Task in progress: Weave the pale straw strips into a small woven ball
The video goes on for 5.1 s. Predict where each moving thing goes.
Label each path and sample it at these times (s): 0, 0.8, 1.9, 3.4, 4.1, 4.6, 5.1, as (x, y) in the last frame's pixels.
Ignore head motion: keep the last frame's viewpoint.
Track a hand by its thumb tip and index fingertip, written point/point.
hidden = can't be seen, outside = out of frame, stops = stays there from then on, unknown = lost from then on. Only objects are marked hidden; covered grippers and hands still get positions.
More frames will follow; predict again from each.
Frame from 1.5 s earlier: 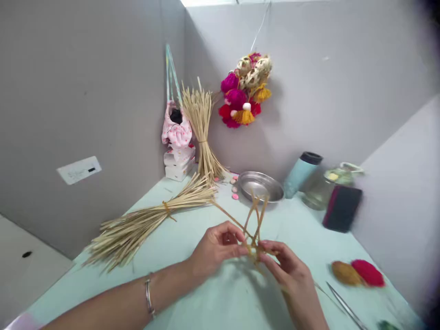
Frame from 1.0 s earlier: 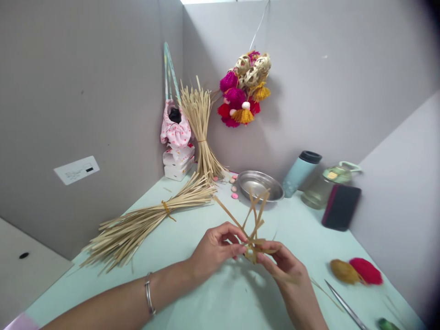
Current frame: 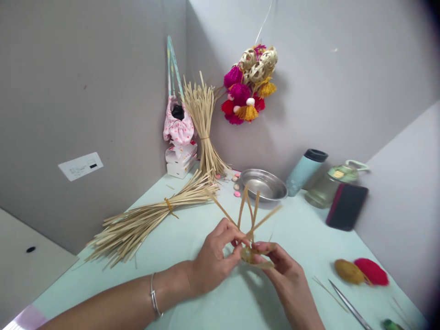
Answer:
partly woven straw ball with loose strips: (249, 253) (253, 248) (251, 246) (257, 247) (250, 247) stops
left hand: (239, 248)/(249, 247) (246, 247)/(256, 234) (241, 247)/(256, 236) (249, 245)/(248, 236) (251, 245)/(252, 236) (251, 243)/(249, 233) (250, 243)/(245, 234)
right hand: (255, 254)/(257, 252) (260, 254)/(263, 251) (264, 251)/(268, 267) (268, 257)/(265, 265) unknown

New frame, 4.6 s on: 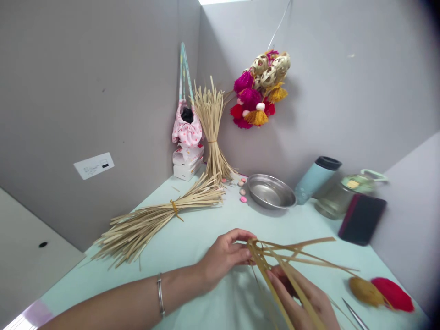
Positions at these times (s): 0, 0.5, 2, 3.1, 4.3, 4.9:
partly woven straw ball with loose strips: (256, 251) (256, 253) (259, 284) (260, 308) (261, 293) (267, 267)
left hand: (260, 252)/(257, 241) (259, 252)/(253, 243) (261, 271)/(261, 271) (264, 294)/(264, 296) (260, 279)/(267, 291) (262, 276)/(268, 259)
right hand: (269, 271)/(273, 287) (264, 273)/(274, 294) (336, 253)/(328, 250) (276, 293)/(269, 295) (278, 286)/(278, 299) (288, 272)/(281, 267)

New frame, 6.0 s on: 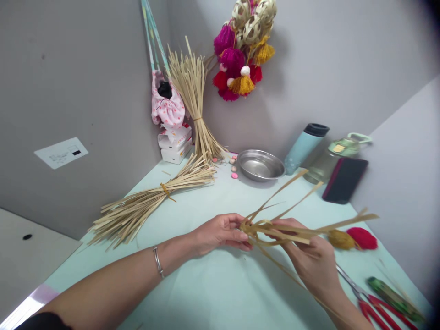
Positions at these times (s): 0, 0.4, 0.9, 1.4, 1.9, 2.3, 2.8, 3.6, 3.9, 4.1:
left hand: (251, 240)/(253, 229) (251, 241)/(253, 229) (251, 241)/(256, 225) (251, 247)/(253, 228) (251, 236)/(253, 224) (253, 234)/(253, 225) (252, 234)/(253, 225) (249, 229)/(250, 223) stops
right hand: (274, 233)/(268, 229) (272, 234)/(267, 230) (270, 234)/(266, 230) (270, 234)/(265, 232) (266, 233)/(263, 232) (268, 234)/(262, 232) (267, 234)/(262, 234) (265, 234)/(257, 235) (265, 233)/(258, 232) (262, 233)/(256, 233)

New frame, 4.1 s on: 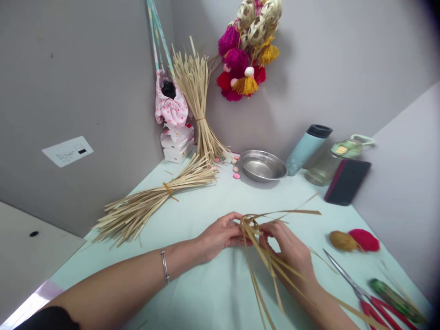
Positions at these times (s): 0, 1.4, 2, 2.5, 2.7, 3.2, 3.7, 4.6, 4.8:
right hand: (265, 234)/(259, 234) (257, 229)/(266, 232) (267, 231)/(267, 223) (261, 226)/(270, 234) (259, 226)/(269, 234) (265, 229)/(260, 234) (258, 229)/(258, 237) (259, 226)/(252, 234) (259, 226)/(252, 236)

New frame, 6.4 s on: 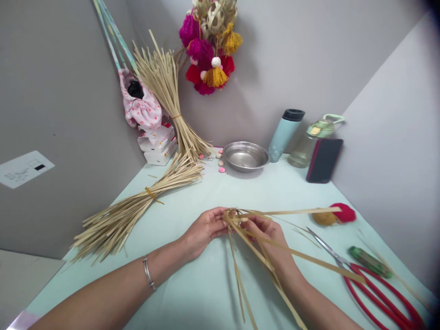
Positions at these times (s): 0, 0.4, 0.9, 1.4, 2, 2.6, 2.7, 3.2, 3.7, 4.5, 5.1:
partly woven straw ball with loose strips: (232, 220) (235, 219) (235, 218) (232, 217) (231, 219) (233, 219) (233, 219) (233, 218) (235, 219) (240, 223) (241, 226)
left hand: (234, 221)/(237, 213) (235, 222)/(235, 218) (235, 221)/(234, 217) (233, 221)/(234, 218) (235, 223)/(235, 219) (237, 223)/(229, 217) (236, 224)/(229, 216) (237, 224)/(227, 215) (232, 214)/(230, 212) (237, 231)/(235, 214) (240, 236)/(238, 218)
right hand: (241, 217)/(240, 224) (241, 217)/(242, 232) (239, 219)/(241, 236) (240, 216)/(242, 225) (241, 219)/(242, 228) (240, 218)/(241, 230) (241, 217)/(242, 230) (241, 215)/(242, 234) (238, 217)/(238, 231) (237, 222)/(242, 234) (238, 229)/(235, 230)

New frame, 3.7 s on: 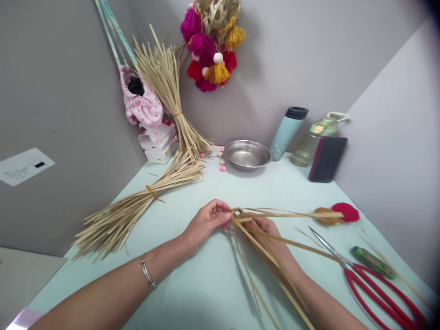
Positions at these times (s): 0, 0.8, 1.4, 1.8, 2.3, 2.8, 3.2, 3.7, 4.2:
partly woven straw ball with loose strips: (236, 218) (242, 222) (243, 225) (238, 221) (239, 223) (239, 224) (236, 220) (235, 213) (228, 210)
left hand: (234, 213)/(231, 211) (239, 230)/(237, 213) (242, 235)/(240, 217) (239, 227)/(236, 212) (240, 230)/(238, 214) (237, 230)/(236, 211) (236, 222)/(223, 220) (232, 213)/(226, 212) (228, 209)/(220, 210)
right hand: (240, 217)/(239, 230) (238, 221)/(244, 233) (240, 228)/(237, 229) (238, 225)/(234, 223) (239, 226)/(236, 227) (239, 226)/(241, 233) (236, 222)/(235, 226) (232, 212)/(233, 219) (225, 207)/(226, 212)

